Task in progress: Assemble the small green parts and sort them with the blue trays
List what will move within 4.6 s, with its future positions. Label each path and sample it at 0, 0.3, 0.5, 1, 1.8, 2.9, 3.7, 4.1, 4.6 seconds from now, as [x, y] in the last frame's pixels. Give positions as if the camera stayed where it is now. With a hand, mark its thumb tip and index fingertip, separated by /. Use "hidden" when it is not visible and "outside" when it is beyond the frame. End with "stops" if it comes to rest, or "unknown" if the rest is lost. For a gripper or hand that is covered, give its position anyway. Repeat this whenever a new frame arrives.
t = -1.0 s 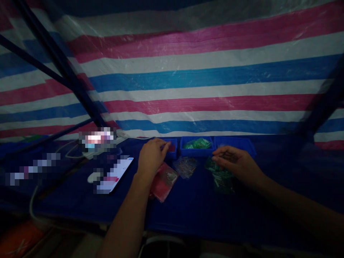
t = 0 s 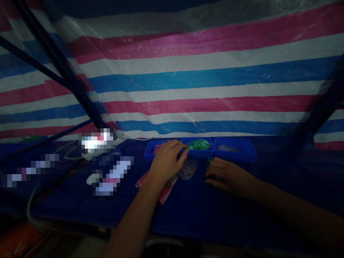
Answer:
small clear plastic bag: hidden hidden [211, 160] [210, 157] [212, 154] [209, 153] [213, 155] [209, 154] [212, 150]
left hand: [188, 151]/[189, 150] [208, 167]/[220, 152] [204, 166]/[217, 149] [213, 169]/[213, 151] [211, 165]/[213, 156] [207, 161]/[212, 151] [214, 165]/[213, 153] [205, 159]/[208, 155] [209, 162]/[210, 151]
right hand: [208, 183]/[206, 181] [209, 182]/[204, 183] [211, 174]/[207, 175] [219, 162]/[217, 151] [217, 158]/[216, 151] [215, 161]/[214, 155] [217, 157]/[219, 153] [217, 157]/[216, 153] [218, 155]/[220, 153]

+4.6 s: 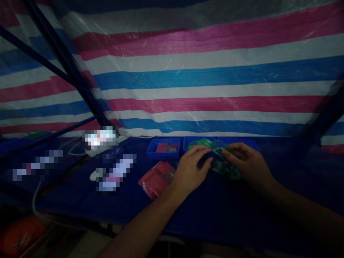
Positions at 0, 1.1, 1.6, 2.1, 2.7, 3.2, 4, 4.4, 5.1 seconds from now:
small clear plastic bag: [217, 149] [213, 153] [218, 149] [212, 152] [214, 152] [212, 152] [232, 140] [226, 146] hidden
left hand: [213, 161]/[215, 150] [210, 158]/[213, 153] [214, 160]/[217, 149] [210, 158]/[212, 149] [204, 156]/[212, 156] [211, 159]/[215, 155] [208, 163]/[209, 159] [205, 167]/[204, 160] [202, 154]/[201, 156]
right hand: [222, 154]/[225, 152] [221, 156]/[220, 154] [223, 153]/[226, 151] [221, 158]/[221, 153] [225, 156]/[221, 155] [221, 158]/[217, 154] [237, 141]/[232, 135] [232, 143]/[224, 138] [214, 158]/[207, 142]

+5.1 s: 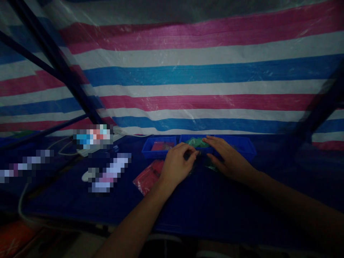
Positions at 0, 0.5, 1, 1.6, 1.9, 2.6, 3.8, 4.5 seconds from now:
small clear plastic bag: [196, 154] [207, 152] [208, 157] [207, 153] [206, 153] [207, 159] [214, 153] [211, 156]
left hand: [198, 153]/[197, 155] [208, 158]/[204, 152] [208, 160]/[206, 160] [208, 158]/[207, 160] [208, 159]/[206, 156] [203, 157]/[206, 153] [210, 162]/[211, 148] [208, 162]/[210, 150]
right hand: [210, 156]/[203, 140] [210, 160]/[211, 152] [211, 160]/[210, 154] [210, 157]/[211, 151] [209, 158]/[211, 152] [211, 158]/[216, 152] [219, 156]/[222, 154] [215, 162]/[216, 153]

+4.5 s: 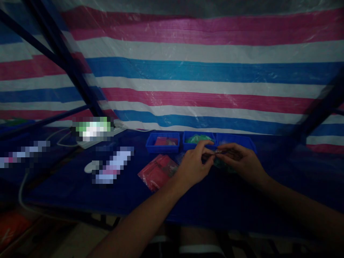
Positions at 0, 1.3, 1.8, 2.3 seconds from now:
small clear plastic bag: [216, 152] [227, 144] stops
left hand: [214, 157]/[216, 145] [213, 161]/[210, 154] [205, 165]/[208, 159] [201, 159]/[209, 154]
right hand: [219, 157]/[220, 149] [226, 147]/[224, 136] [226, 146]/[227, 140] [226, 150]/[223, 139]

